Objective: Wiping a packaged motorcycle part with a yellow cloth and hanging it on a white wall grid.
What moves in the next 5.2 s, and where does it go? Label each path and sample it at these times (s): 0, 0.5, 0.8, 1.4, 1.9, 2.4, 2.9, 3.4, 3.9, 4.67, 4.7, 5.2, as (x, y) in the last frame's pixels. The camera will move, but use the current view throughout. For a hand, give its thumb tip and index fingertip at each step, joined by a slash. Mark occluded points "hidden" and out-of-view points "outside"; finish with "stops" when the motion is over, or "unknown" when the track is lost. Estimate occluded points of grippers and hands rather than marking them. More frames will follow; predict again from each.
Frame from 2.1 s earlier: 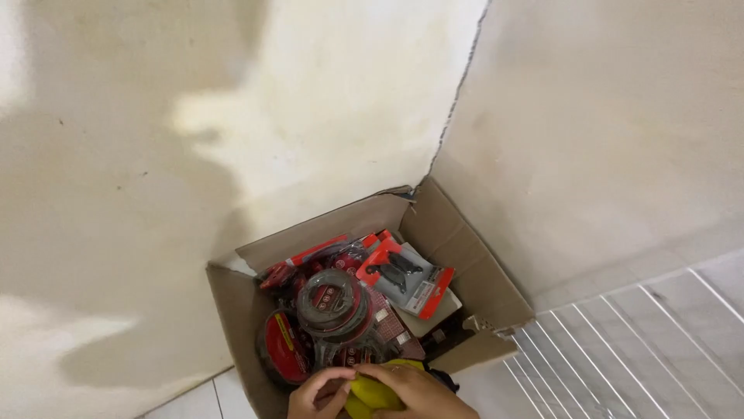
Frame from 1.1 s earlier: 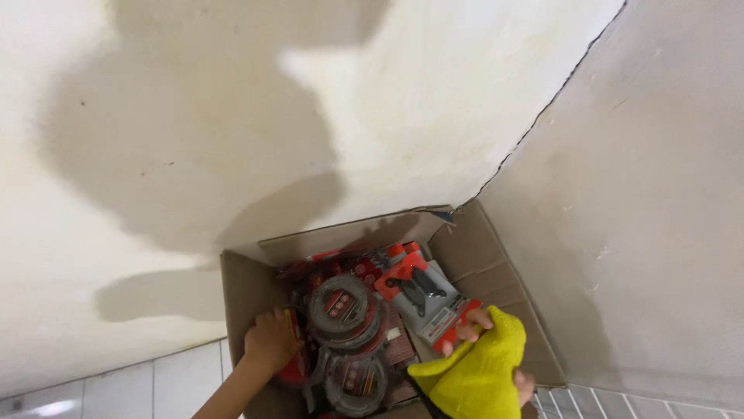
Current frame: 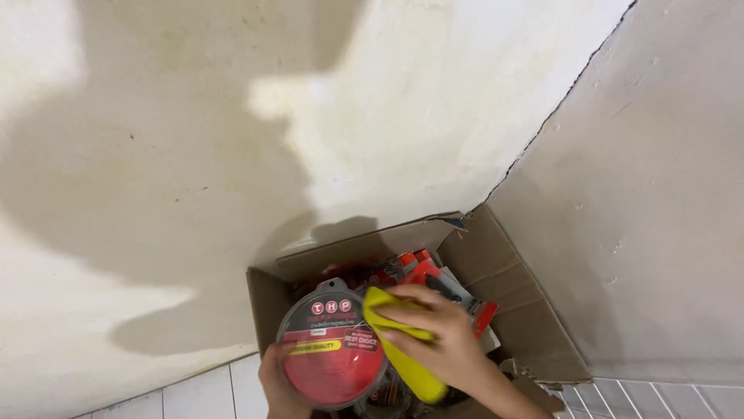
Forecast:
yellow cloth with dark backing: (403, 347) (402, 344) (396, 348) (372, 346) (371, 361) (368, 382) (399, 359) (384, 353) (389, 344) (368, 367) (373, 359) (374, 338)
round red and black THP part package: (331, 347) (349, 352) (359, 360) (353, 360) (363, 353) (364, 363) (352, 359) (361, 362) (357, 365) (356, 368) (355, 370) (338, 353)
left hand: (300, 353)/(293, 338) (302, 328)/(336, 309) (320, 330)/(354, 317) (319, 335)/(344, 312) (323, 330)/(344, 309) (325, 339)/(345, 318) (312, 333)/(338, 318) (328, 333)/(353, 318) (321, 338)/(342, 317) (325, 338)/(347, 320) (326, 338)/(348, 321) (302, 333)/(330, 311)
right hand: (394, 339)/(389, 315) (358, 348)/(350, 326) (362, 345)/(354, 327) (353, 349)/(345, 330) (348, 360)/(343, 349) (360, 389)/(350, 375) (378, 347)/(369, 330) (369, 344)/(361, 329) (370, 335)/(367, 320) (349, 364)/(343, 350) (352, 353)/(349, 339) (368, 344)/(361, 309)

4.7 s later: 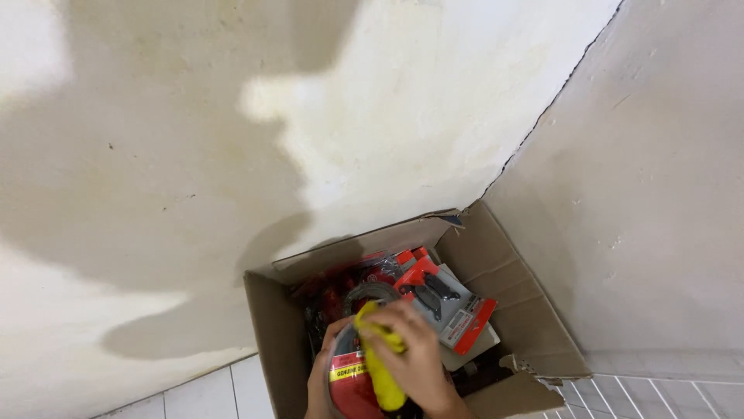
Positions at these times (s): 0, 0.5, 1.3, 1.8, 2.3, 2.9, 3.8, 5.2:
yellow cloth with dark backing: (380, 358) (381, 337) (387, 335) (360, 370) (381, 351) (360, 381) (394, 347) (371, 357)
round red and black THP part package: (362, 368) (345, 351) (352, 353) (362, 345) (365, 356) (366, 347) (362, 362) (365, 364)
left hand: (332, 337)/(353, 318) (308, 332)/(335, 309) (312, 335)/(339, 308) (326, 342)/(338, 326) (330, 333)/(351, 310) (328, 330)/(353, 308) (332, 337)/(351, 318) (318, 330)/(357, 317)
right hand: (359, 353)/(356, 338) (375, 343)/(367, 308) (373, 356)/(349, 318) (347, 393)/(323, 365) (359, 367)/(352, 335) (366, 388)/(346, 356) (377, 346)/(374, 322) (348, 352)/(361, 336)

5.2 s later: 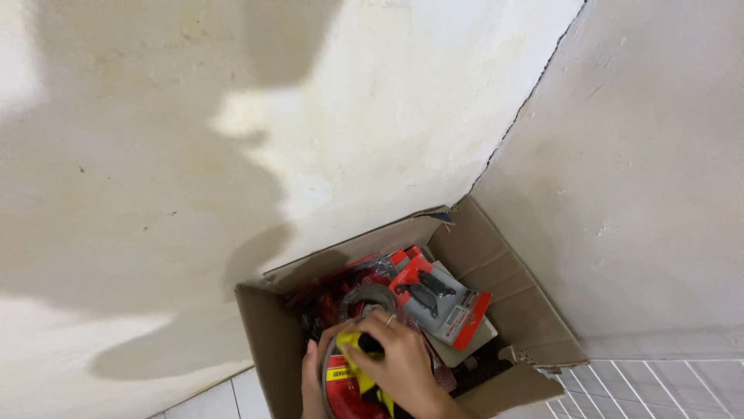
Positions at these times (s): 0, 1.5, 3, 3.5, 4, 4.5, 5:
yellow cloth with dark backing: (363, 361) (396, 348) (360, 378) (367, 359) (352, 399) (360, 383) (358, 386)
round red and black THP part package: (358, 368) (340, 358) (352, 362) (352, 365) (358, 363) (352, 360) (352, 360)
left hand: (308, 337)/(348, 321) (284, 342)/(320, 315) (305, 345)/(333, 320) (312, 344)/(335, 322) (318, 345)/(340, 323) (303, 342)/(331, 321) (310, 341)/(330, 322)
right hand: (339, 358)/(351, 341) (382, 384)/(362, 372) (344, 389)/(332, 373) (360, 358)/(356, 332) (355, 396)/(349, 376) (335, 402)/(322, 391) (340, 386)/(336, 361)

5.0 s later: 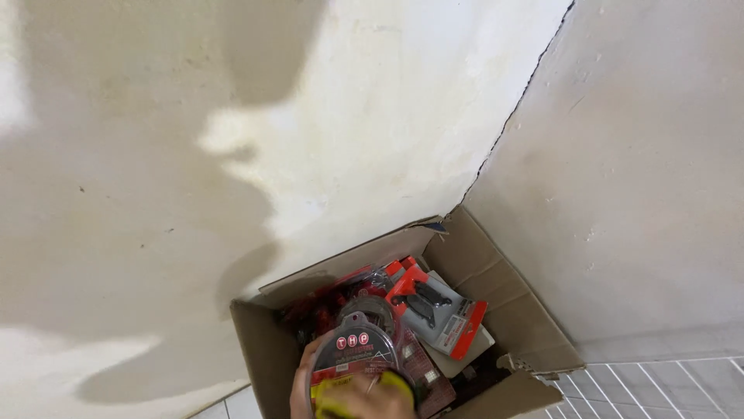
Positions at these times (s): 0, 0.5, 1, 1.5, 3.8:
yellow cloth with dark backing: (360, 396) (388, 363) (386, 403) (384, 360) (367, 384)
round red and black THP part package: (353, 371) (347, 374) (339, 368) (350, 381) (333, 376)
left hand: (311, 353)/(331, 334) (308, 357)/(331, 335) (289, 359)/(312, 333) (314, 356)/(336, 337) (289, 376)/(319, 353)
right hand: (343, 396)/(338, 370) (373, 358)/(370, 335) (370, 412)/(360, 392) (368, 369)/(369, 338) (346, 399)/(346, 355)

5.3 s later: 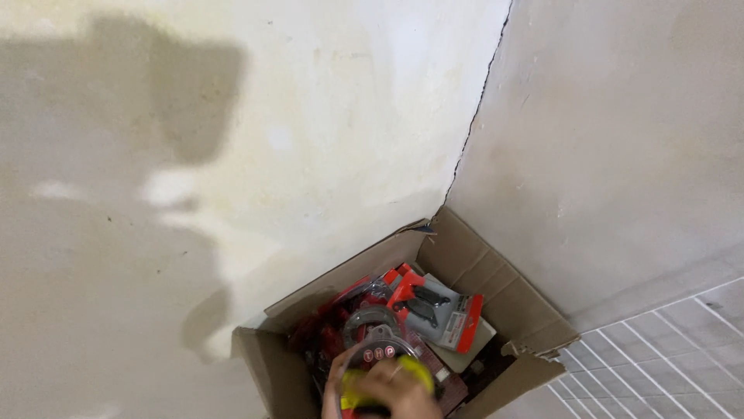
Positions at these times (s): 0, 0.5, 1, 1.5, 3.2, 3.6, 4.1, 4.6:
yellow cloth with dark backing: (381, 386) (390, 397) (377, 392) (376, 409) (394, 375) (382, 403) (411, 360) (380, 369)
round red and black THP part package: (378, 381) (371, 382) (378, 378) (357, 372) (360, 380) (362, 374) (360, 384) (366, 381)
left hand: (338, 368)/(362, 346) (328, 374)/(355, 345) (330, 371)/(353, 344) (313, 372)/(333, 342) (329, 412)/(335, 384) (319, 377)/(334, 351) (323, 383)/(329, 369) (327, 366)/(341, 346)
right hand: (376, 396)/(371, 373) (378, 410)/(369, 381) (365, 404)/(364, 372) (367, 415)/(366, 399) (422, 375)/(418, 339) outside/(394, 407) (437, 368)/(438, 333) (388, 418)/(376, 377)

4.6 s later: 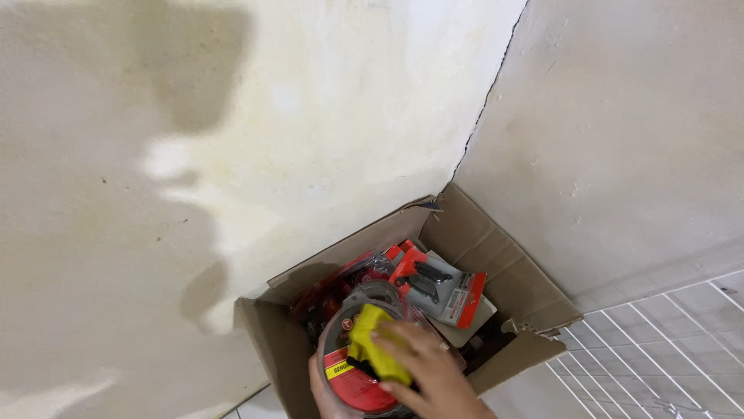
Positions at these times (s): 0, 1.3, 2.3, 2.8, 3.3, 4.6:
yellow cloth with dark backing: (378, 346) (343, 376) (343, 370) (342, 343) (351, 324) (335, 378)
round red and black THP part package: (362, 355) (371, 349) (367, 346) (365, 344) (358, 354) (350, 343)
right hand: (384, 394)/(373, 353) (352, 368)/(344, 353) (349, 365)/(352, 351) (341, 349)/(346, 331) (345, 337)/(349, 322) (331, 375)/(338, 362)

